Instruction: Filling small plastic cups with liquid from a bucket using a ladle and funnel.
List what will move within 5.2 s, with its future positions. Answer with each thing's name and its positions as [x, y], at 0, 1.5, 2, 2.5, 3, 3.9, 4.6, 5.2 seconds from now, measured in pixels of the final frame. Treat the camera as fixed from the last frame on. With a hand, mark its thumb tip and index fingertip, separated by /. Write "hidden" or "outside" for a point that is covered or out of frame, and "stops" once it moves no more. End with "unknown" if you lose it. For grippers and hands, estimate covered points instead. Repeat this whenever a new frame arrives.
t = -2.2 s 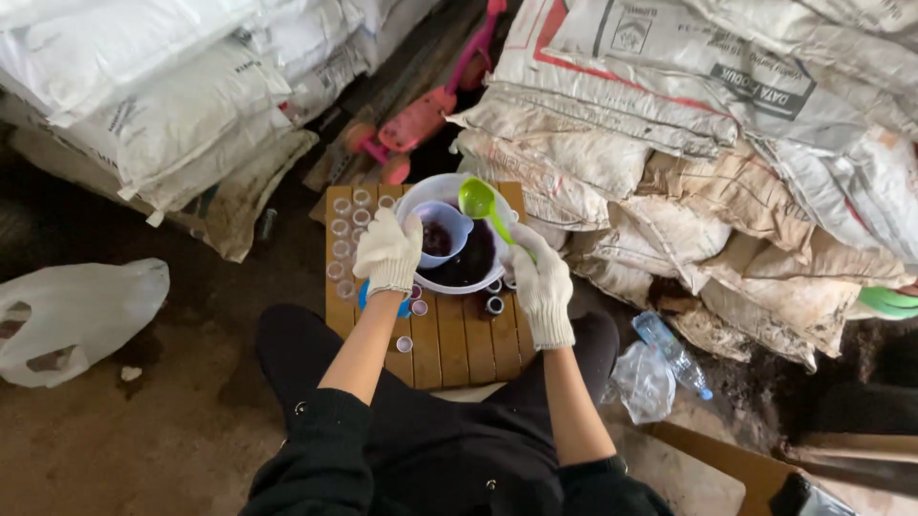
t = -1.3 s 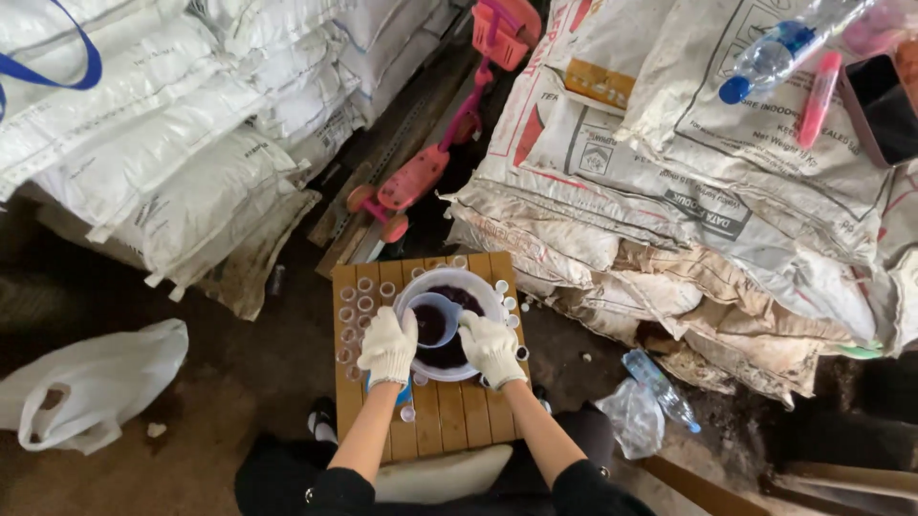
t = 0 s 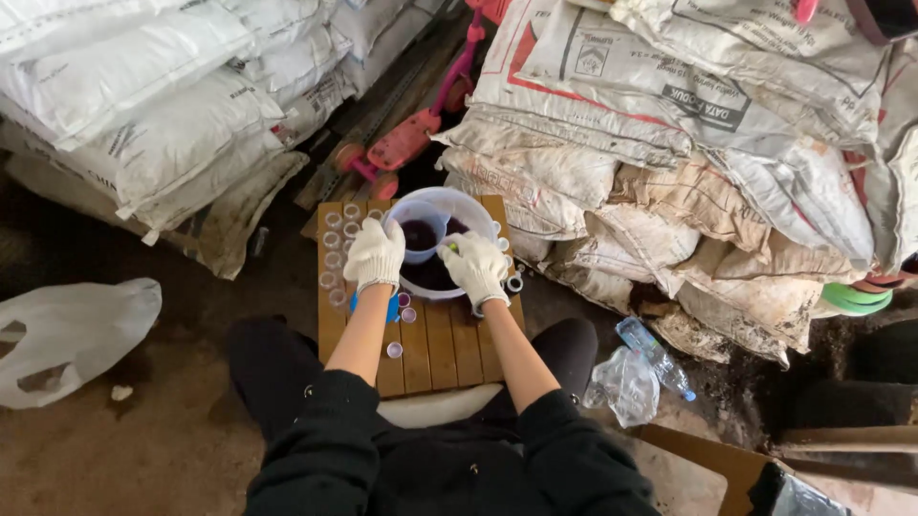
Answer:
green plastic ladle: [453, 248] [460, 252] [469, 245] [470, 243] [456, 267] [469, 257] [467, 262] [446, 251]
right hand: [441, 251]/[444, 245] [448, 249]/[452, 249] [472, 236]/[472, 235] [488, 255]/[488, 246] [489, 264]/[492, 260] [488, 274]/[490, 263] [477, 270]/[477, 262] [450, 242]/[449, 240]

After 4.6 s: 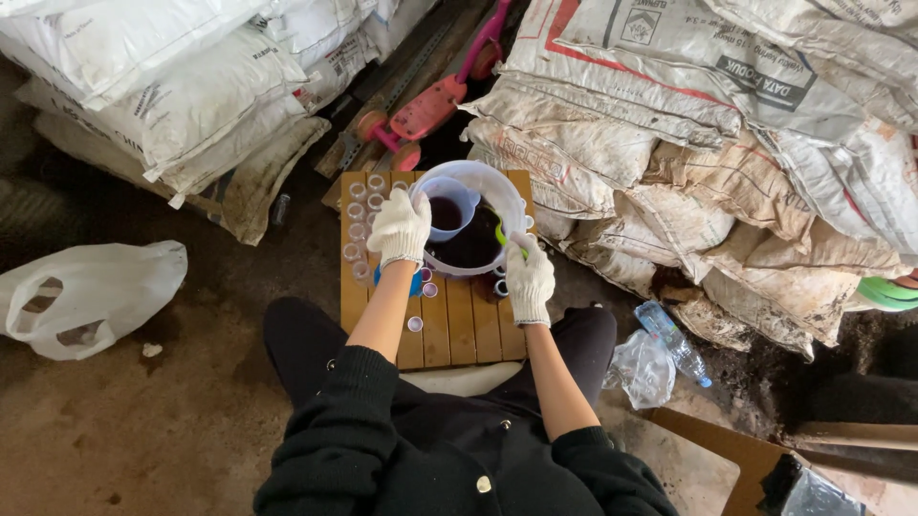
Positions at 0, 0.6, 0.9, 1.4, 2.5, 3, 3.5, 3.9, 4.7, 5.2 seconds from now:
green plastic ladle: [501, 235] [479, 222] [491, 212] [474, 234] [491, 207] [482, 220] [481, 219] [489, 227] [481, 225] [481, 240]
right hand: [510, 244]/[511, 236] [484, 214]/[483, 212] [495, 205]/[498, 206] [486, 225]/[483, 222] [478, 204]/[482, 220] [488, 197]/[484, 213] [491, 193]/[485, 210] [484, 197]/[485, 213] [504, 194]/[497, 208] [492, 202]/[489, 212]

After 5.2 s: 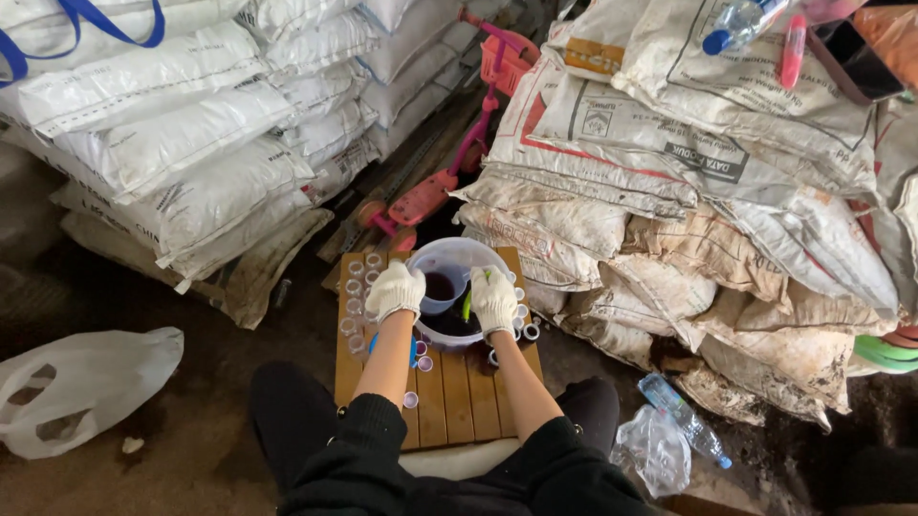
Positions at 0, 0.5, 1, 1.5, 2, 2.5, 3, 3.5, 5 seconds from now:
green plastic ladle: [468, 304] [484, 276] [491, 276] [474, 284] [475, 286] [488, 301] [505, 292] [490, 261] [486, 250]
right hand: [476, 268]/[474, 278] [478, 272]/[472, 275] [483, 268]/[478, 272] [486, 266]/[483, 272] [492, 276]/[488, 273] [507, 287]/[507, 290] [554, 279]/[555, 286] [548, 264]/[549, 275] [541, 268]/[543, 275]

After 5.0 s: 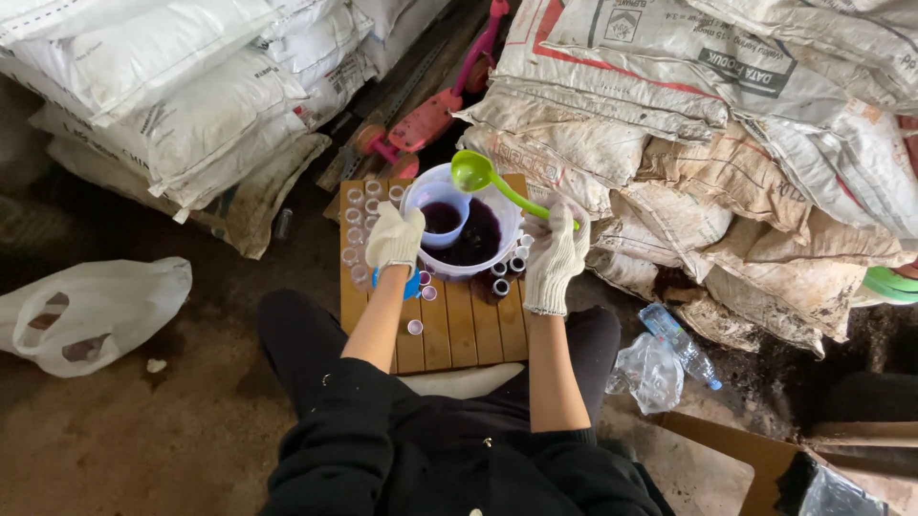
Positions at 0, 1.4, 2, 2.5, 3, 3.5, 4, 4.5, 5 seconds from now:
green plastic ladle: [498, 182] [475, 248] [480, 305] [460, 294] [474, 298] [479, 285] [467, 292] [476, 298] [479, 284]
translucent measuring cup: [439, 214] [451, 263] [471, 314] [453, 299] [457, 293] [457, 299] stops
left hand: [411, 215]/[392, 211] [418, 232]/[400, 249] [442, 301]/[433, 309] [436, 286]/[425, 294] [435, 296]/[432, 288] [427, 303]/[424, 288] stops
right hand: [559, 203]/[561, 211] [538, 229]/[538, 232] [495, 283]/[494, 276] [466, 295]/[465, 285] [510, 279]/[512, 279] [500, 280]/[499, 278] [472, 297]/[470, 293] [510, 282]/[519, 284] [503, 271]/[500, 273]

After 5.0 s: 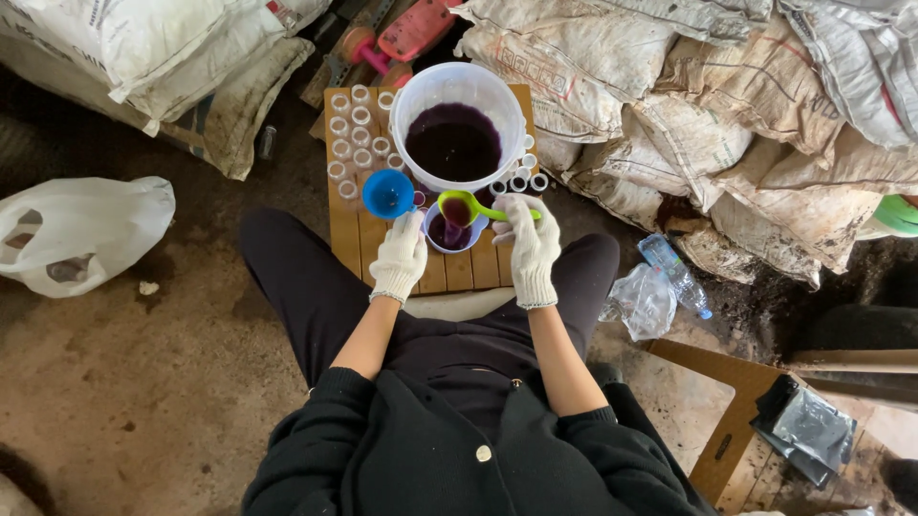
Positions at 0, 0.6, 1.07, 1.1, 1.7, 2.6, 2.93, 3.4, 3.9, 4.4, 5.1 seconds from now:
green plastic ladle: [479, 211] [467, 213] [463, 219] [463, 220] [467, 224] [481, 215] [475, 214] [480, 227] [477, 233] [482, 215] [475, 226]
blue plastic funnel: [387, 193] [387, 193] [389, 196] [389, 197] [386, 188] [381, 199] [422, 219] [445, 214] [418, 209] [422, 205] [435, 198]
left hand: [420, 235]/[423, 217] [416, 227]/[413, 215] [402, 213]/[389, 202] [405, 213]/[391, 202] [411, 200]/[389, 201] [411, 211]/[401, 219] [445, 216]/[421, 209] [440, 235]/[436, 224] [443, 231]/[416, 202] [443, 224]/[433, 216] [445, 219]/[439, 214]
right hand: [507, 195]/[503, 199] [478, 214]/[476, 217] [468, 226]/[467, 227] [468, 226]/[467, 228] [476, 224]/[474, 224] [527, 200]/[521, 214] [494, 213]/[494, 219] [480, 217]/[480, 218] [527, 214]/[524, 219] [522, 205]/[526, 213] [507, 215]/[507, 221]

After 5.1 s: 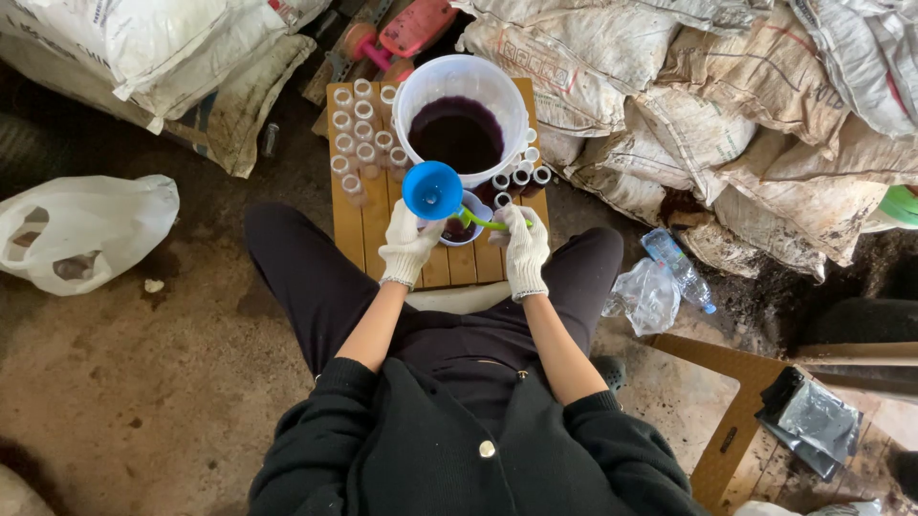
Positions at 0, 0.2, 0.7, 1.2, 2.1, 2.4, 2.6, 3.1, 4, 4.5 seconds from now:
green plastic ladle: [473, 219] [474, 221] [497, 208] [518, 191] [476, 172] [474, 166] [470, 166] [467, 171] [492, 203] [468, 214]
left hand: [443, 212]/[437, 208] [442, 212]/[435, 209] [441, 217]/[434, 212] [438, 222]/[430, 210] [443, 224]/[435, 211] [445, 222]/[435, 212] [445, 220]/[423, 202] [444, 224]/[435, 211] [442, 219]/[421, 208] [441, 216]/[418, 203]
right hand: [505, 208]/[504, 214] [516, 202]/[515, 212] [575, 182]/[555, 194] [640, 180]/[605, 191] [596, 190]/[567, 201] [595, 191]/[567, 201] [593, 190]/[566, 200] [599, 195]/[568, 209] [565, 190]/[552, 196] [484, 210]/[479, 213]

